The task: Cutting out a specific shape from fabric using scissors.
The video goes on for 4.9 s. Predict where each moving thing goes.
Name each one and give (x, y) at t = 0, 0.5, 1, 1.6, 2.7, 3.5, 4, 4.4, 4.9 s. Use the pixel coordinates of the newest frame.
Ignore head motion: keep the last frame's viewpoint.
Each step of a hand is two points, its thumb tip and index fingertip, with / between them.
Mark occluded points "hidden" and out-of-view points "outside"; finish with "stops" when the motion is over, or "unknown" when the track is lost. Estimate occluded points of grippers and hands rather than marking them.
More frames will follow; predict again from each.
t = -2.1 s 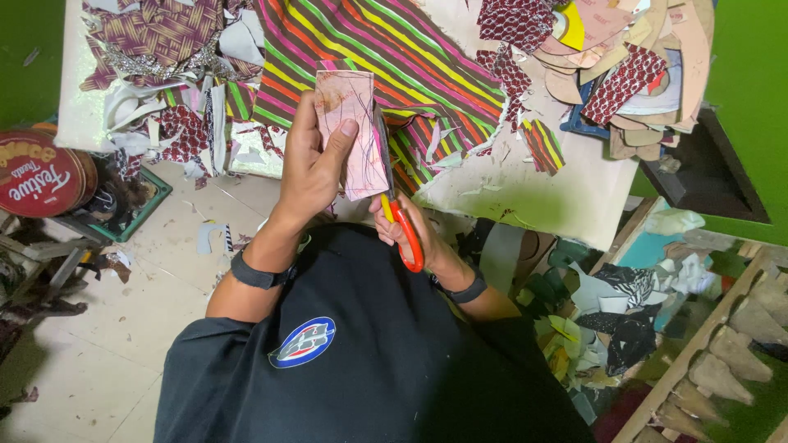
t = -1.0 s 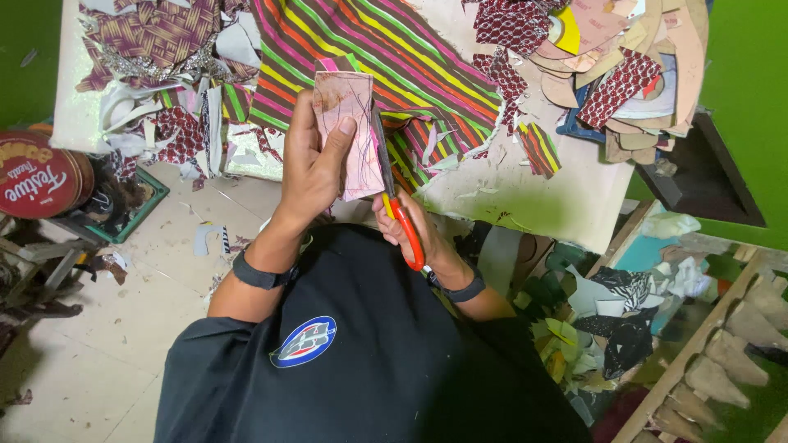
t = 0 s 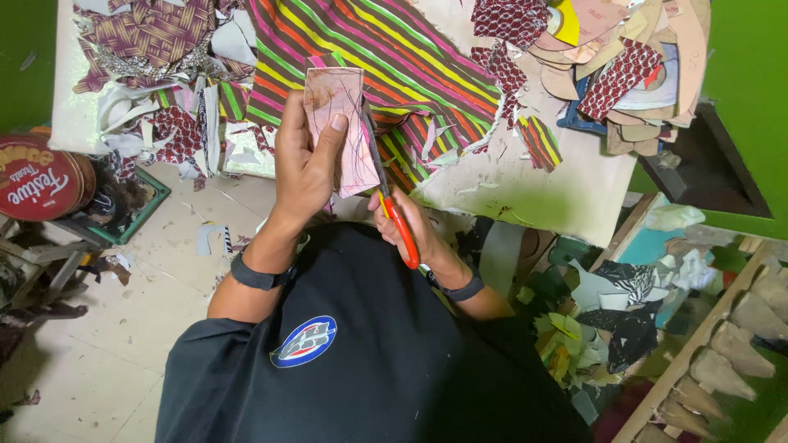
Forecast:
pink cardboard pattern template: (343, 130) (344, 131) (347, 133) (345, 134) (347, 135) (348, 138) (352, 143) stops
left hand: (339, 117)/(335, 99) (341, 118)/(337, 100) (346, 118)/(340, 103) (344, 118)/(340, 103) (344, 119)/(340, 106) (348, 125)/(342, 102) (353, 127)/(347, 109) (354, 131)/(351, 112) (348, 133)/(342, 105)

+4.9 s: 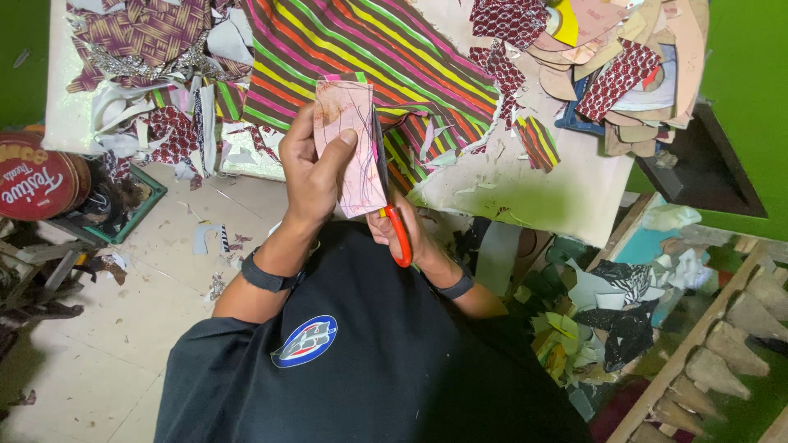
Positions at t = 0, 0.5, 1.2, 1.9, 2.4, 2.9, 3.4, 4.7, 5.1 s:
pink cardboard pattern template: (352, 146) (354, 152) (356, 154) (359, 158) (361, 158) (361, 157) (363, 159) (378, 165) (377, 167)
left hand: (349, 133)/(344, 105) (348, 138)/(345, 112) (351, 139)/(347, 114) (355, 143)/(352, 117) (359, 146)/(356, 120) (356, 141)/(355, 117) (361, 143)/(359, 120) (373, 149)/(375, 128) (375, 151)/(376, 131)
right hand: (379, 220)/(370, 213) (387, 230)/(361, 193) (385, 229)/(363, 207) (386, 228)/(369, 213) (389, 224)/(371, 205) (380, 220)/(365, 187) (384, 221)/(363, 191) (402, 230)/(380, 218) (396, 226)/(379, 214)

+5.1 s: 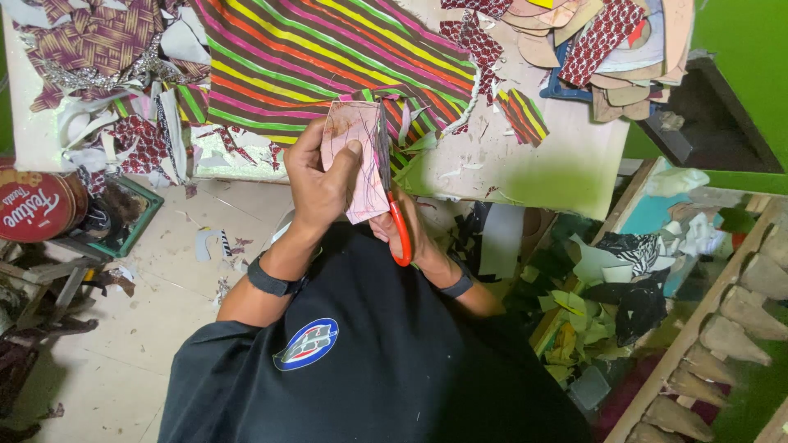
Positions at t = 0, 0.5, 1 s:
orange and yellow handled scissors: (390, 197) (405, 182) (417, 148)
pink cardboard pattern template: (358, 159) (351, 151) (389, 135)
multicolored striped fabric: (332, 69) (344, 69) (364, 69)
left hand: (354, 142)/(352, 122) (347, 139)/(345, 119) (388, 127)/(385, 111)
right hand: (384, 218)/(369, 207) (396, 206)/(397, 192) (424, 166)/(430, 142)

